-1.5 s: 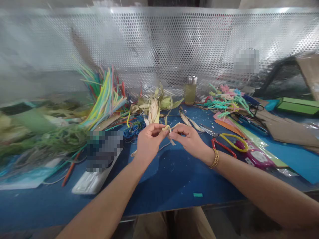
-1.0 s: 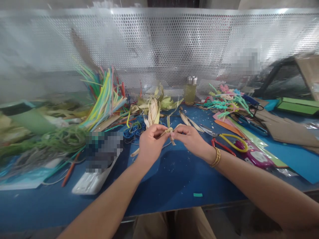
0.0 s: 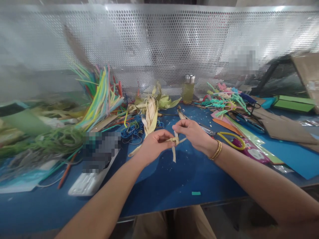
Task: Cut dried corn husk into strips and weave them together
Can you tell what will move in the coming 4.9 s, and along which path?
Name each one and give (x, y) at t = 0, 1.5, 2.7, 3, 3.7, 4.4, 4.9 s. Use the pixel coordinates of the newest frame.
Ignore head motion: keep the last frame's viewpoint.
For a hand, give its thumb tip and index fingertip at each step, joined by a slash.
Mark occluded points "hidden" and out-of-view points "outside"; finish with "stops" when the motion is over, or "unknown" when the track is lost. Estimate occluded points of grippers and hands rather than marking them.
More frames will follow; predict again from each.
braided corn husk strips: (175, 139) (177, 146) (170, 138) (169, 138) (171, 140) stops
left hand: (178, 143)/(175, 140) (181, 142)/(184, 143) (173, 134)/(168, 138) (172, 136)/(168, 140) (174, 138)/(171, 141) (177, 137)/(176, 138) (175, 135)/(177, 137)
right hand: (172, 126)/(176, 129) (177, 117)/(179, 124) (178, 125)/(178, 127) (179, 124)/(178, 126) (170, 133)/(168, 132) (169, 130)/(174, 135) (173, 124)/(177, 129)

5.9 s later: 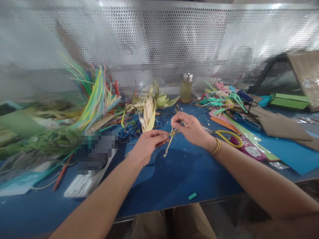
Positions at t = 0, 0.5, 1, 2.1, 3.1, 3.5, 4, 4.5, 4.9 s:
braided corn husk strips: (172, 134) (174, 138) (171, 140) (169, 135) (171, 133) (170, 131) (168, 128) (172, 135) (164, 130)
left hand: (171, 136)/(169, 136) (175, 137)/(173, 135) (172, 143)/(172, 147) (170, 132)/(171, 134) (173, 140)/(174, 136) (171, 132)/(170, 136) (170, 131)/(169, 129) (176, 136)/(171, 138) (167, 133)/(159, 126)
right hand: (173, 123)/(175, 127) (169, 129)/(171, 131) (166, 132)/(168, 133) (175, 120)/(174, 120) (172, 125)/(174, 129) (170, 126)/(172, 129) (171, 124)/(173, 127) (175, 122)/(178, 126) (176, 119)/(180, 106)

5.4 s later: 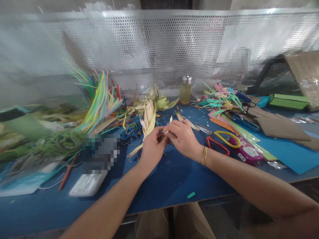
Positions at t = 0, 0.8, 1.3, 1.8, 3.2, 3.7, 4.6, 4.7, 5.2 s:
braided corn husk strips: (165, 133) (165, 132) (161, 127) (160, 126) (165, 127) (166, 124) (164, 127) stops
left hand: (170, 137)/(169, 132) (170, 134)/(168, 133) (164, 127)/(162, 132) (164, 130)/(163, 119) (165, 129)/(164, 125) (164, 130)/(162, 123) (166, 129)/(164, 128) (166, 129)/(163, 130) (165, 127)/(166, 128)
right hand: (166, 132)/(164, 136) (164, 128)/(165, 130) (165, 125)/(165, 129) (169, 125)/(166, 124) (170, 125)/(167, 122) (172, 124)/(173, 127) (166, 131)/(165, 129) (165, 131)/(165, 126) (165, 130)/(167, 128)

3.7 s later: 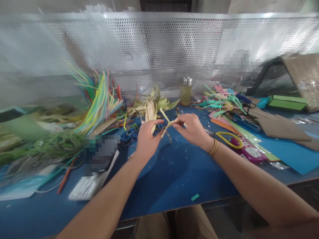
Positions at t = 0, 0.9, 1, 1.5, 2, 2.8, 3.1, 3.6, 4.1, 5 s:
braided corn husk strips: (169, 124) (167, 127) (167, 129) (167, 130) (167, 129) (169, 130) (171, 130) (168, 132) (170, 129) (171, 136)
left hand: (166, 130)/(164, 123) (169, 129)/(166, 129) (169, 129)/(166, 131) (168, 128)/(169, 129) (168, 132)/(164, 128) (171, 134)/(171, 135) (172, 134)/(172, 134) (171, 135)/(170, 137) (167, 129)/(168, 137) (173, 137)/(171, 141)
right hand: (175, 125)/(175, 127) (169, 131)/(168, 130) (168, 131)/(167, 127) (168, 130)/(170, 129) (168, 131)/(169, 129) (171, 126)/(174, 130) (172, 123)/(175, 130) (170, 127)/(174, 133) (172, 123)/(174, 130) (175, 122)/(178, 111)

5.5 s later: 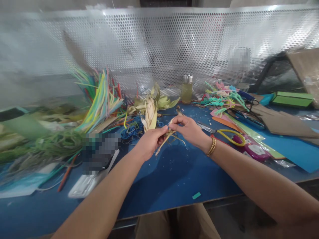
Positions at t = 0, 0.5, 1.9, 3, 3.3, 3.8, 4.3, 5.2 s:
braided corn husk strips: (169, 134) (171, 137) (165, 123) (160, 124) (161, 125) (168, 125) (169, 128) (174, 133)
left hand: (169, 127)/(169, 136) (173, 135)/(173, 138) (168, 126)/(166, 122) (162, 123)/(162, 125) (161, 122)/(165, 125) (167, 126)/(169, 127) (171, 128)/(170, 133) (172, 137)/(176, 134)
right hand: (170, 125)/(172, 128) (170, 123)/(172, 127) (169, 127)/(170, 130) (162, 136)/(166, 141) (168, 128)/(169, 134) (172, 120)/(174, 125) (171, 120)/(174, 125) (170, 126)/(171, 127)

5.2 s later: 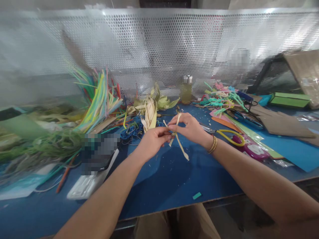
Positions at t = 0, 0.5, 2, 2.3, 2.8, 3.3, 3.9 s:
braided corn husk strips: (174, 133) (173, 131) (170, 128) (167, 125) (164, 125) (164, 126) (162, 127)
left hand: (172, 137)/(176, 135) (172, 133)/(172, 134) (169, 129)/(170, 132) (167, 127)/(167, 127) (165, 127)/(164, 128) stops

